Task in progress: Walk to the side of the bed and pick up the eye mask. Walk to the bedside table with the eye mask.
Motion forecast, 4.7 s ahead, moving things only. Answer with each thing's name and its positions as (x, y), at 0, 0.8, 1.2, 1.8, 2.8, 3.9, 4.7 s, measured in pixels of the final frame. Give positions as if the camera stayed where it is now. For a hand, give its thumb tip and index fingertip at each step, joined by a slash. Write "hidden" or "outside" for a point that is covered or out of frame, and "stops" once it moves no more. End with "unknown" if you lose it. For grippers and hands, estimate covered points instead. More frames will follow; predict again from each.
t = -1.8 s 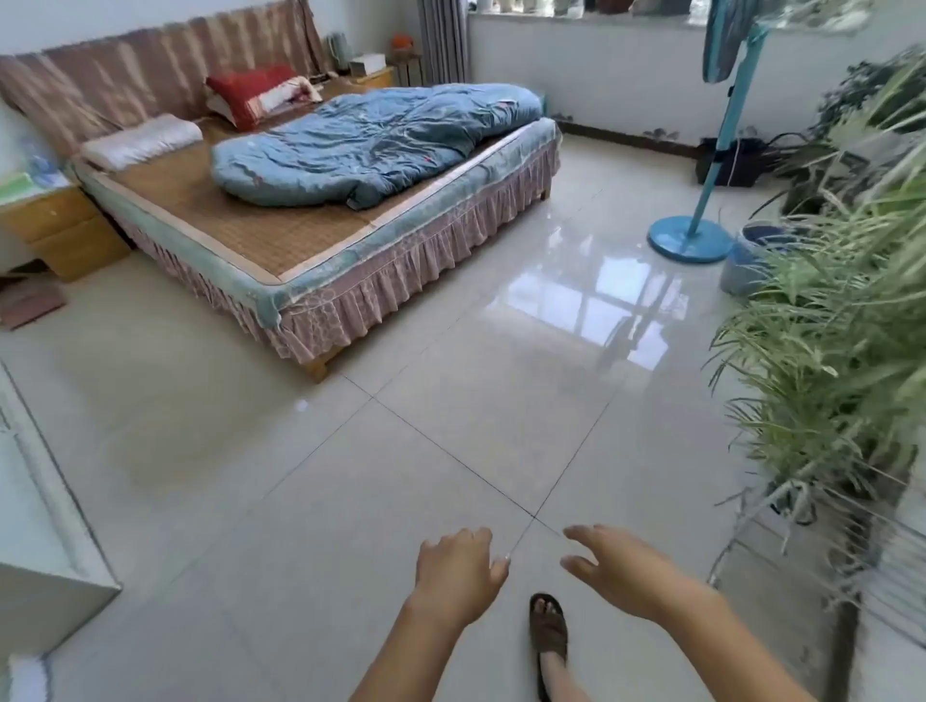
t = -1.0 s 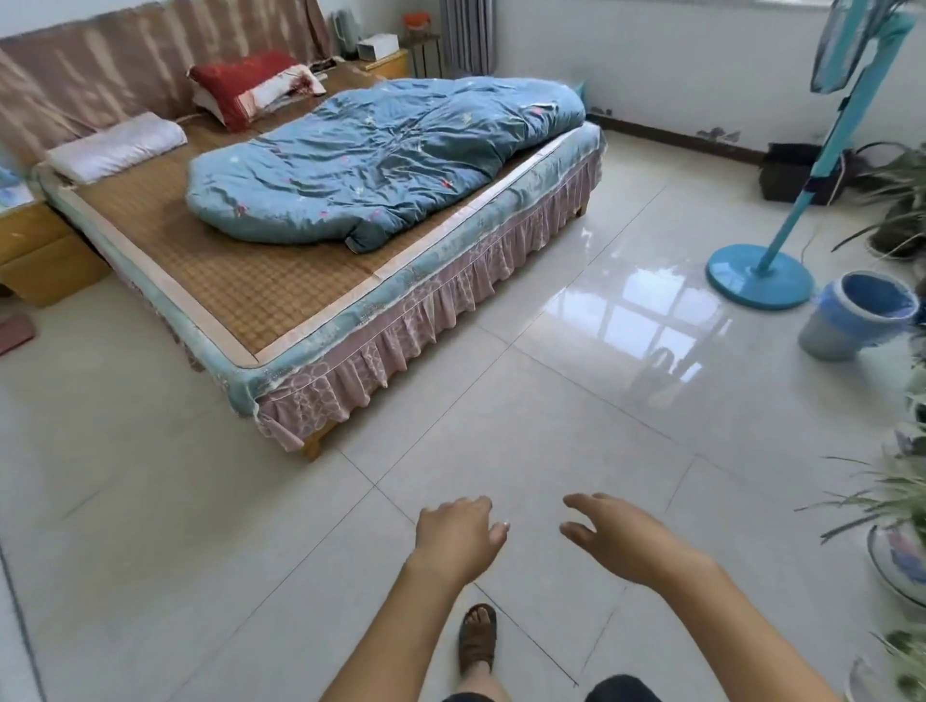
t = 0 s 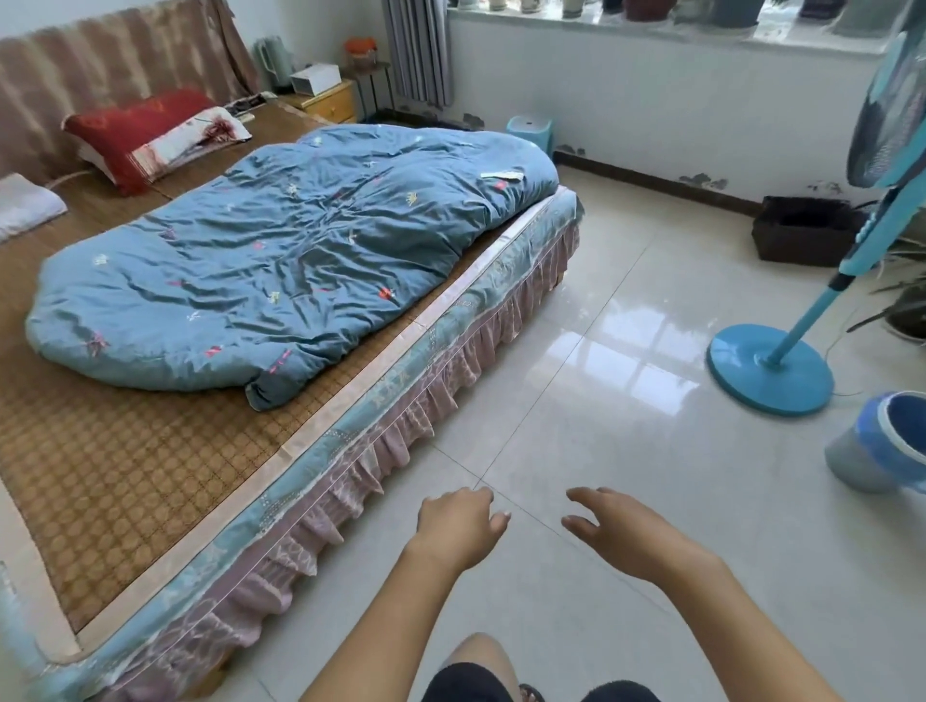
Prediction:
floral-patterned eye mask: (502, 175) (502, 175) (502, 175) (502, 175) (504, 164) (595, 71) (557, 44)
left hand: (503, 508)/(483, 506) (511, 251)/(499, 260) (543, 187)/(530, 198) (527, 156)/(518, 165) (504, 166)/(501, 172) (590, 74)/(592, 75) (547, 48)/(549, 47)
right hand: (564, 510)/(567, 488) (548, 242)/(551, 244) (575, 178)/(577, 183) (562, 143)/(561, 148) (548, 137)/(548, 145) (621, 65)/(618, 71) (579, 39)/(575, 44)

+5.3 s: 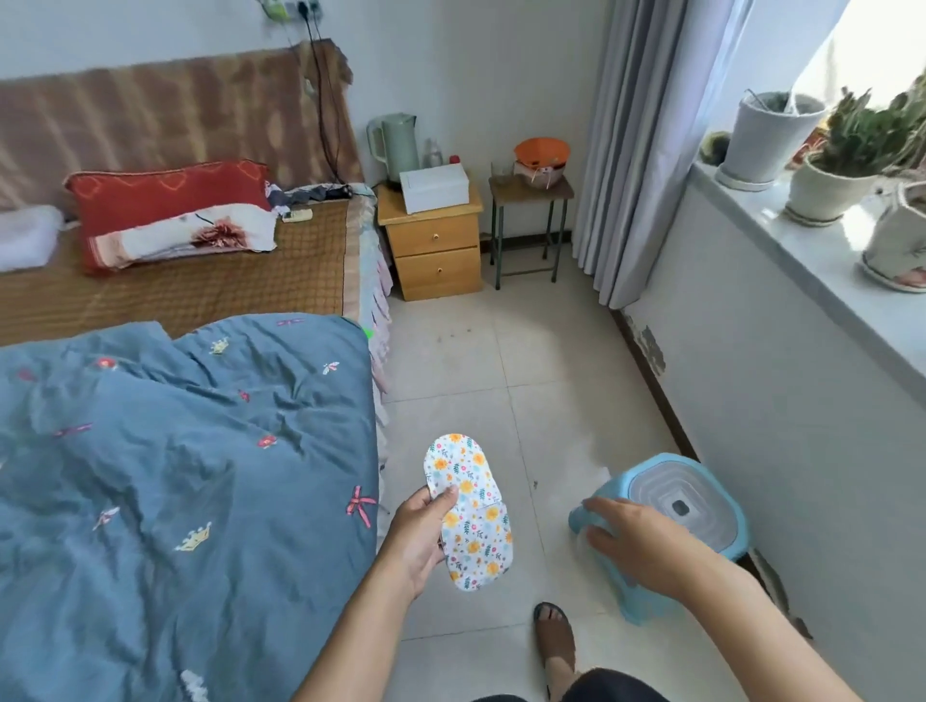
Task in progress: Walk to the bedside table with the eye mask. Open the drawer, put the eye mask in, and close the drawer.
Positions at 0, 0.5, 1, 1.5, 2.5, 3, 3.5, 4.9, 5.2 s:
floral-patterned eye mask: (469, 511) (486, 338) (442, 233) (430, 180) (384, 133) (395, 140) (405, 155) (421, 183) (421, 183)
left hand: (459, 482)/(469, 480) (475, 340)/(481, 334) (435, 235)/(441, 234) (426, 184)/(428, 187) (381, 136)/(383, 139) (394, 143)/(392, 150) (402, 158)/(401, 158) (414, 184)/(408, 195) (405, 184)/(401, 194)
right hand: (583, 511)/(580, 486) (553, 347)/(550, 341) (498, 237)/(498, 238) (477, 182)/(477, 186) (414, 139)/(416, 143) (404, 146)/(402, 139) (411, 155)/(409, 156) (423, 191)/(421, 185) (423, 190)/(421, 185)

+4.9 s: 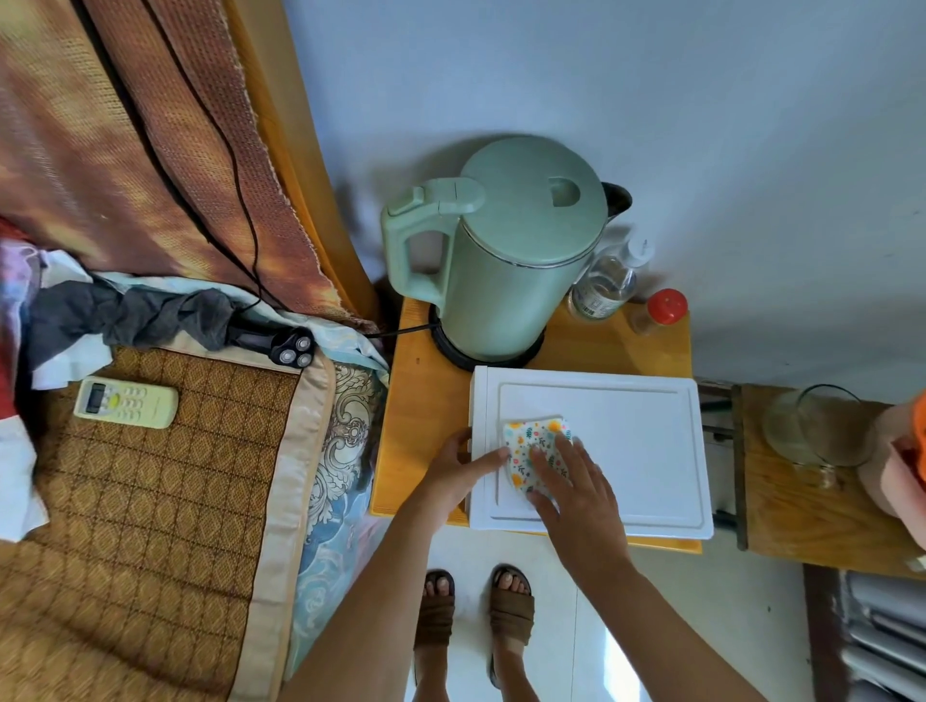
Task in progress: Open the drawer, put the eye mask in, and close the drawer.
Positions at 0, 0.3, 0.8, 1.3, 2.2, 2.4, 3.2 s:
floral-patterned eye mask: (537, 452) (536, 451) (537, 452) (457, 453) (436, 465) (436, 465) hidden
translucent plastic storage box drawer: (472, 446) (459, 443) (428, 445) (425, 446) (426, 447) (427, 445) hidden
left hand: (509, 451)/(481, 427) (480, 446)/(459, 416) (422, 431)/(386, 404) (443, 446)/(423, 441) (401, 450)/(370, 427) (405, 441)/(385, 428) (460, 429)/(490, 438)
right hand: (534, 504)/(535, 459) (534, 494)/(535, 453) (533, 494)/(534, 454) (509, 485)/(504, 441) (508, 538)/(524, 468) (502, 541)/(523, 460) (494, 540)/(516, 459)

